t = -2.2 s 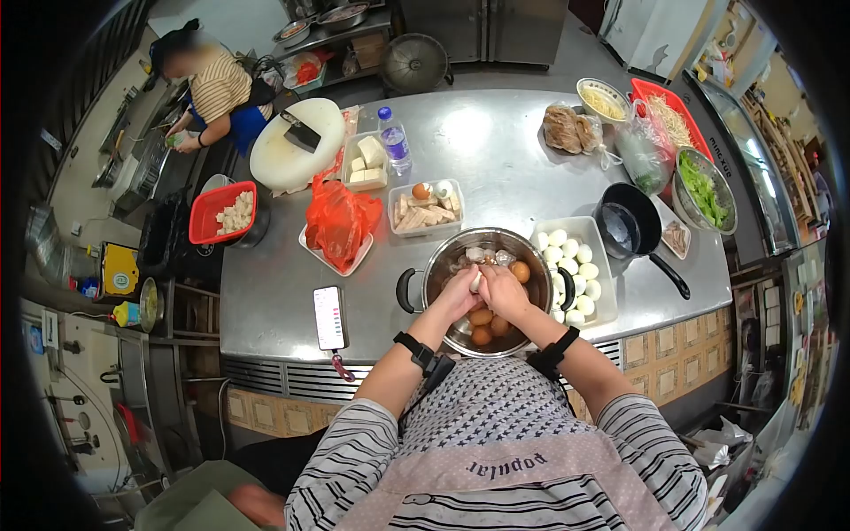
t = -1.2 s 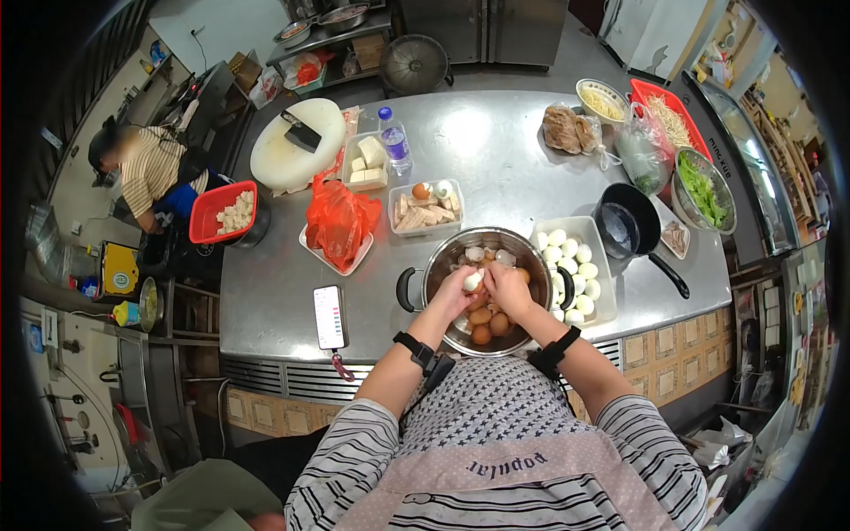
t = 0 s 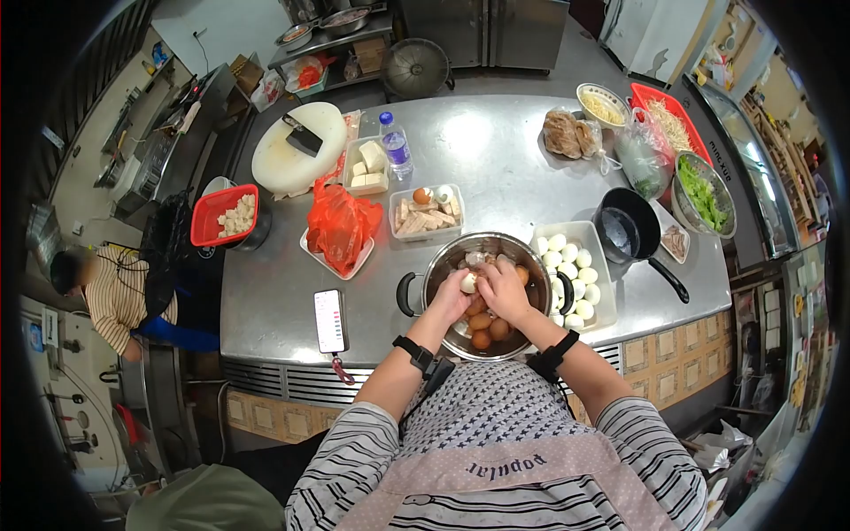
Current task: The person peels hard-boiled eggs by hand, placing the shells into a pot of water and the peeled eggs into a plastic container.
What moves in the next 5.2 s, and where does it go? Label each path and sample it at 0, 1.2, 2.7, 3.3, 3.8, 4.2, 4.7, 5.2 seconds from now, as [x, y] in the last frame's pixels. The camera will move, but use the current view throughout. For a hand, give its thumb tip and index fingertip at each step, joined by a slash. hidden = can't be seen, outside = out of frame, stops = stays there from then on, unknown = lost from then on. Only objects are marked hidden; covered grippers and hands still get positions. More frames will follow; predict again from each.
left hand: [466, 267]/[475, 267] [470, 266]/[479, 270] [470, 266]/[477, 269] [464, 260]/[476, 269] [465, 261]/[479, 274] [468, 263]/[479, 276] [469, 266]/[478, 278] [477, 282]/[473, 279]
right hand: [482, 283]/[484, 266] [485, 278]/[489, 273] [475, 291]/[482, 280] [483, 285]/[480, 269] [471, 296]/[474, 276] [471, 298]/[477, 279] [478, 284]/[474, 276] [491, 283]/[499, 264]

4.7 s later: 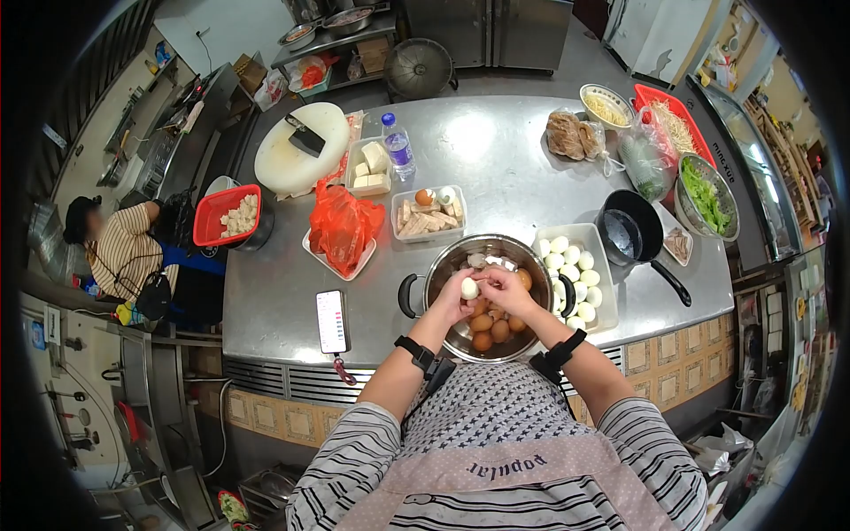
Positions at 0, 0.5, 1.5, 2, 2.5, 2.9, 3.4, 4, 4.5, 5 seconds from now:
hard-boiled egg: [469, 288] [467, 280] [569, 257] hidden hidden hidden hidden hidden hidden hidden
hard-boiled egg: hidden hidden hidden [484, 292] [478, 285] [480, 280] [478, 283] [478, 280] [475, 277] [483, 277]
left hand: [470, 268]/[479, 280] [478, 284]/[474, 281] [481, 318]/[476, 295] [488, 284]/[491, 281] [479, 271]/[483, 271] stops
right hand: [479, 286]/[475, 278] [493, 285]/[500, 266] [562, 265]/[570, 249] [522, 318]/[523, 311] [498, 322]/[494, 307] [493, 270]/[488, 269] [479, 290]/[481, 270] [480, 296]/[484, 269] stops

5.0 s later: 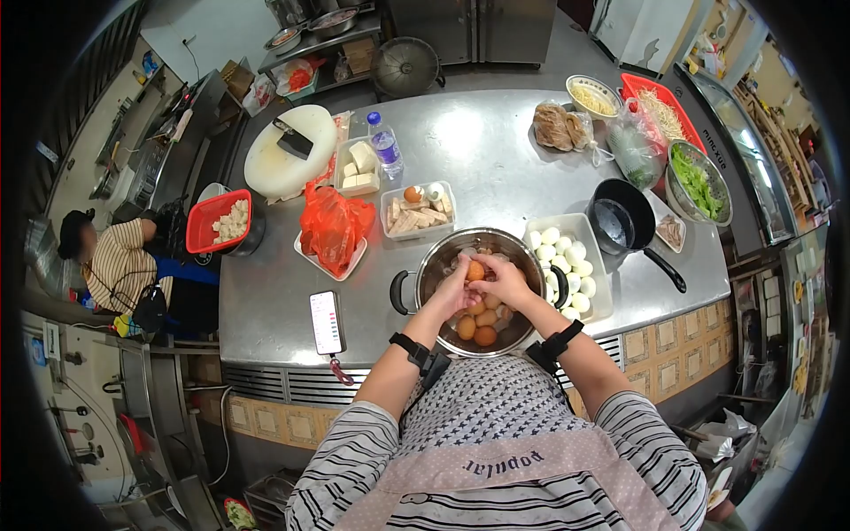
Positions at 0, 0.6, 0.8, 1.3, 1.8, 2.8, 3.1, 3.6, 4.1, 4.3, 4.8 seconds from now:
left hand: [469, 261]/[483, 274] [485, 280]/[473, 256] [485, 282]/[473, 260] [484, 287]/[476, 271] [482, 290]/[474, 270] [480, 294]/[470, 275] [480, 298]/[475, 277] [481, 293]/[473, 270] [480, 290]/[476, 268] [475, 291]/[473, 263] [466, 258]/[481, 261]
right hand: [473, 284]/[474, 257] [480, 267]/[480, 259] [478, 270]/[475, 260] [480, 275]/[481, 272] [479, 277]/[473, 267] [478, 280]/[475, 273] [488, 277]/[489, 273] [476, 275]/[474, 268] [483, 268]/[487, 271] [491, 276]/[495, 273] [478, 272]/[478, 270]

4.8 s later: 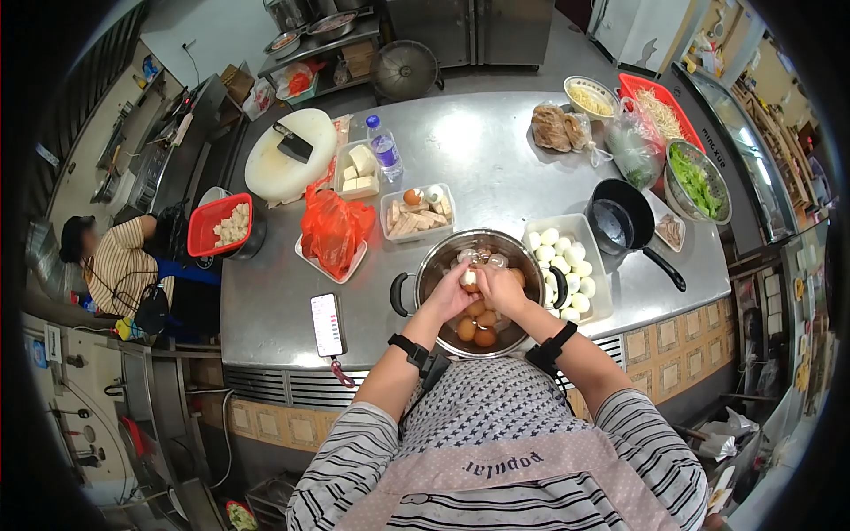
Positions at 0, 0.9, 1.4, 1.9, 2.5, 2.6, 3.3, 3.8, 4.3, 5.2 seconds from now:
right hand: [478, 273]/[478, 271] [486, 275]/[491, 270] [472, 278]/[472, 270] [488, 276]/[489, 269] [471, 282]/[474, 270] [471, 283]/[474, 272] [480, 288]/[483, 280] [470, 281]/[472, 268] [481, 268]/[481, 265] [491, 255]/[491, 257]

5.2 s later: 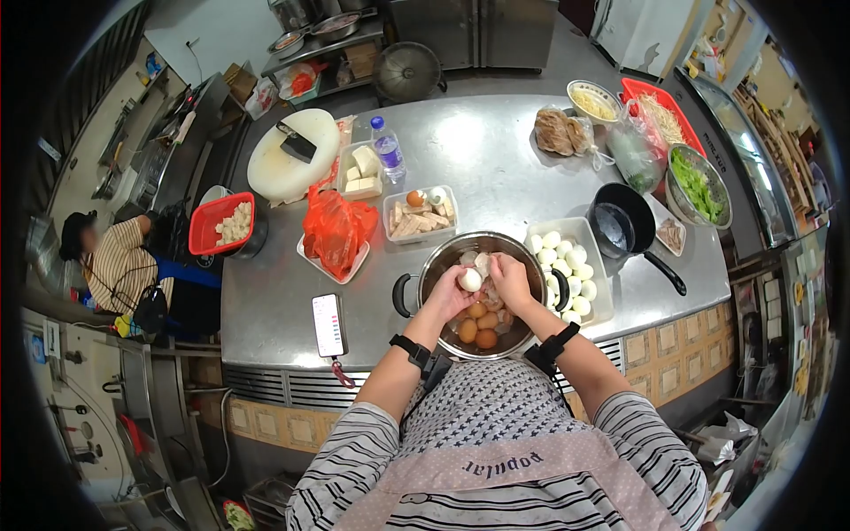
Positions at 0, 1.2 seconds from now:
left hand: [466, 268]/[474, 268] [473, 306]/[462, 289]
right hand: [493, 258]/[494, 259] [479, 306]/[488, 270]

